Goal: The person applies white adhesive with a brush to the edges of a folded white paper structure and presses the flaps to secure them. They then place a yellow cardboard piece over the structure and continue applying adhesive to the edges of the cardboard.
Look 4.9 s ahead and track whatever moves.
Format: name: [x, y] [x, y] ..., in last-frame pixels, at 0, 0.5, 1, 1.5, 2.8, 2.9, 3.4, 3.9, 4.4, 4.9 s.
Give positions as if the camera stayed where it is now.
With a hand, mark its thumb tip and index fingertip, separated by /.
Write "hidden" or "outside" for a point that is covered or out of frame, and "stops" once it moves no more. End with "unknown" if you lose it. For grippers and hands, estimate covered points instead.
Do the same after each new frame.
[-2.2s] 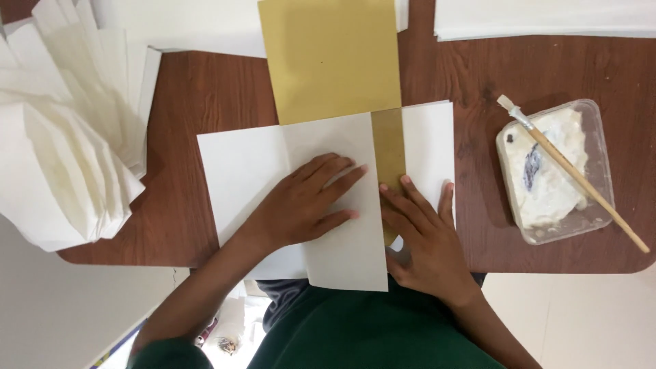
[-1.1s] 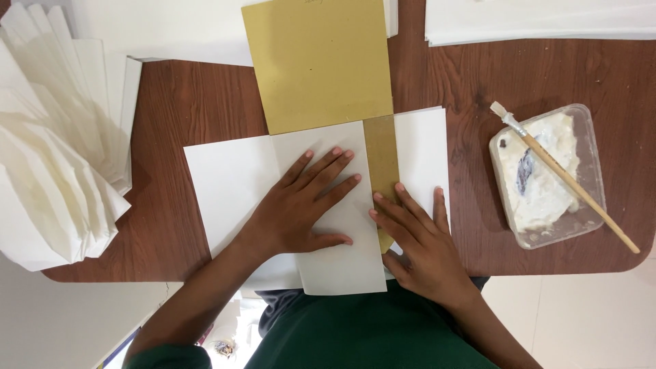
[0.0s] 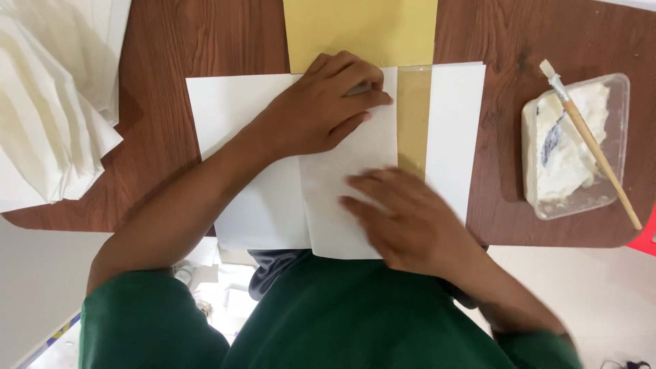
folded white paper sheet: [359, 162] [357, 164] [377, 164] [375, 161] [362, 158] [362, 157] [362, 156] [358, 161] [363, 156] [361, 161]
left hand: [365, 108]/[381, 104] [367, 106]/[379, 102] [371, 190]/[391, 98] [373, 187]/[396, 98] [384, 163]/[382, 65] [385, 161]/[384, 64] [385, 162]/[387, 82] [380, 115]/[379, 87] [380, 110]/[378, 84] [378, 113]/[386, 80]
right hand: [365, 221]/[344, 201] [328, 268]/[301, 240] [436, 174]/[480, 133] [449, 168]/[460, 141] [390, 149]/[400, 162] [385, 152]/[401, 165] [399, 140]/[398, 135] [402, 142]/[404, 96] [381, 258]/[377, 217] [426, 169]/[424, 137]

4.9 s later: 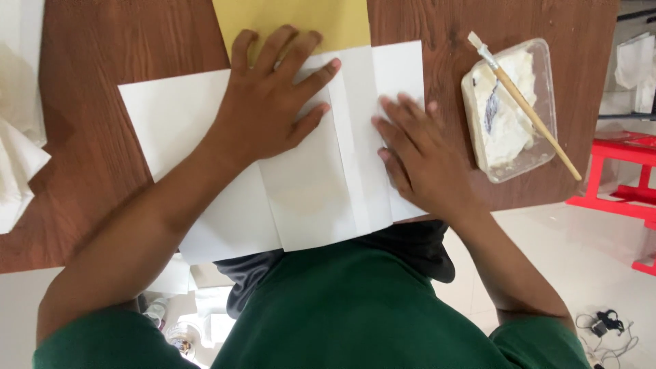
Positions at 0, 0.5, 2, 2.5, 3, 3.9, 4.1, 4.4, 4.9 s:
folded white paper sheet: [318, 151] [316, 148] [312, 153] [312, 153] [316, 149] [317, 150] [334, 142] [366, 124] [352, 123]
wooden glue brush: [525, 106] [525, 106] [525, 106] [525, 106] [525, 106] outside outside [655, 92] [627, 124]
left hand: [327, 100]/[330, 66] [331, 103]/[320, 67] [312, 92]/[322, 70] [308, 89]/[314, 72] [321, 113]/[306, 79] [346, 115]/[332, 71] [391, 154]/[399, 106] [474, 186]/[496, 157] [467, 181]/[499, 157]
right hand: [382, 150]/[375, 120] [357, 139]/[363, 85] [310, 191]/[319, 116] [293, 278]/[271, 226] [390, 195]/[391, 158] outside outside [632, 81]/[589, 80] [562, 88]/[545, 78]

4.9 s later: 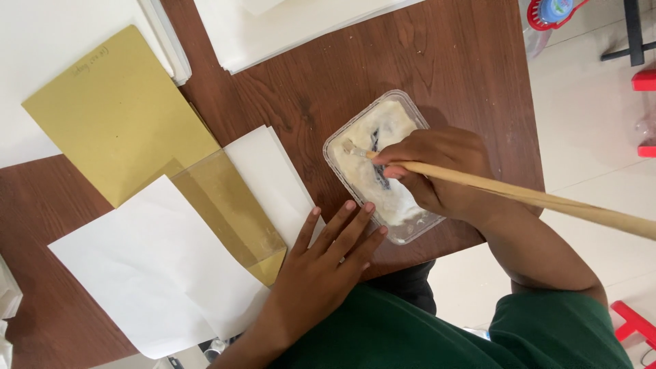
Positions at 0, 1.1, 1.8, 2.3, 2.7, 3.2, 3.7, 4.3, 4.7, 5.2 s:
folded white paper sheet: [200, 251] [199, 278] [198, 284] [198, 284] [177, 287] [218, 259] [234, 244] [221, 249] stops
wooden glue brush: [492, 186] [504, 95] [517, 170] [526, 121] [509, 114] [473, 104] [303, 178] [276, 185] [290, 215] [288, 192]
left hand: [366, 254]/[384, 229] [365, 261]/[382, 228] [362, 265]/[381, 229] [364, 265]/[381, 229] [404, 314]/[396, 313] [207, 267]/[190, 246] [241, 262]/[190, 208] [243, 292]/[189, 187] stops
right hand: [386, 174]/[378, 158] [437, 135]/[414, 153] [407, 157]/[407, 159] [453, 147]/[425, 159] [470, 128]/[444, 136] [523, 101]/[503, 99] [270, 205]/[272, 203] [222, 206]/[229, 193] [222, 224]/[223, 213] [222, 241]/[228, 231]

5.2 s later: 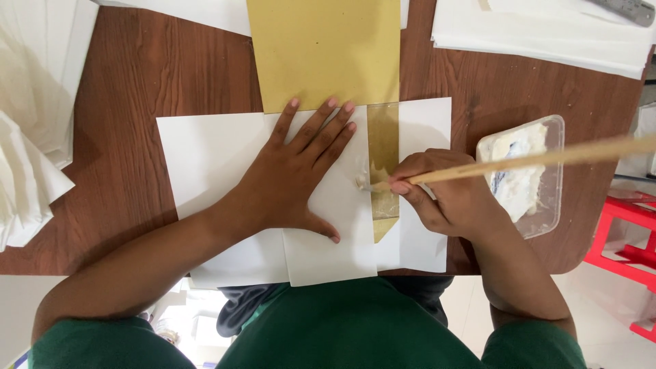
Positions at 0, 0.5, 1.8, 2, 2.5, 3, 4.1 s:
wooden glue brush: [497, 165] [501, 103] [491, 164] [492, 112] [499, 144] [494, 198] [496, 111]
clear plastic tub of white adhesive: [523, 177] [523, 177] [523, 177] [527, 176] [531, 173] [564, 182] [534, 176]
left hand: [340, 245]/[354, 123] [341, 246]/[355, 123] [356, 223]/[355, 118] [357, 225]/[354, 116] [356, 225]/[354, 114] [355, 226]/[353, 115] [351, 223]/[351, 123]
right hand: [395, 186]/[395, 179] [401, 157]/[400, 155] [393, 180]/[396, 175] [406, 167]/[402, 175] [396, 152]/[399, 149] [399, 172]/[397, 167] [416, 154]/[408, 163]

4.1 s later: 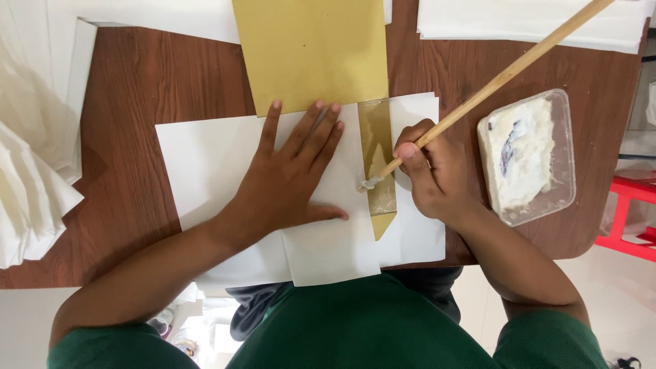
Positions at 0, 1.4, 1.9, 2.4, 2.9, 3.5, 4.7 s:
folded white paper sheet: [333, 193] [331, 194] [329, 195] [329, 195] [330, 196] [332, 194] [364, 196]
wooden glue brush: [482, 95] [480, 91] [499, 114] [460, 211] [478, 195] [463, 146] [640, 257]
left hand: [351, 219]/[342, 119] [347, 235]/[341, 123] [348, 236]/[341, 124] [348, 237]/[340, 123] [348, 237]/[341, 122] [346, 236]/[341, 122] [449, 251]/[462, 221]
right hand: [407, 144]/[400, 154] [396, 138]/[396, 148] [395, 121]/[390, 129] [388, 160]/[390, 151] [395, 159]/[389, 148] [388, 187]/[387, 191] [600, 224]/[570, 213]

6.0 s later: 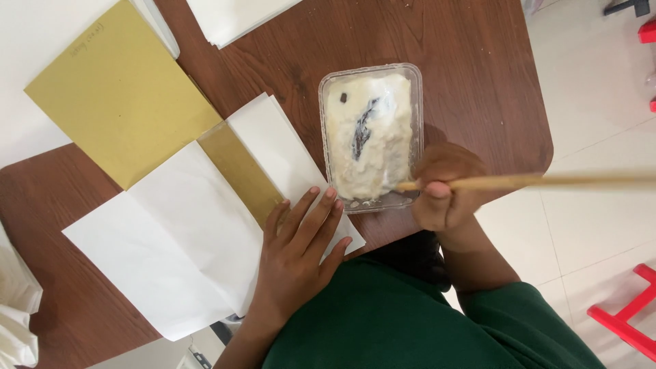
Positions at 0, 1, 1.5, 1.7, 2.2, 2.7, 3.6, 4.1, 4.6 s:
folded white paper sheet: [205, 225] [205, 228] [206, 227] [205, 227] [205, 226] [208, 233] [227, 231] [232, 223] [222, 224]
wooden glue brush: [512, 181] [508, 97] [494, 99] [502, 103] [512, 158] [517, 226] [376, 179] [290, 99] [344, 211]
left hand: [348, 233]/[342, 206] [347, 237]/[342, 204] [346, 235]/[342, 205] [344, 236]/[342, 205] [344, 235]/[342, 204] [347, 238]/[344, 206] [262, 243]/[188, 181] [261, 240]/[196, 156] [261, 250]/[186, 156]
right hand: [435, 183]/[422, 181] [418, 147]/[409, 159] [420, 152]/[412, 165] [432, 151]/[421, 162] [432, 163]/[422, 157] [443, 200]/[434, 191] [362, 187]/[361, 186] [257, 148]/[259, 158] [271, 222]/[273, 207]

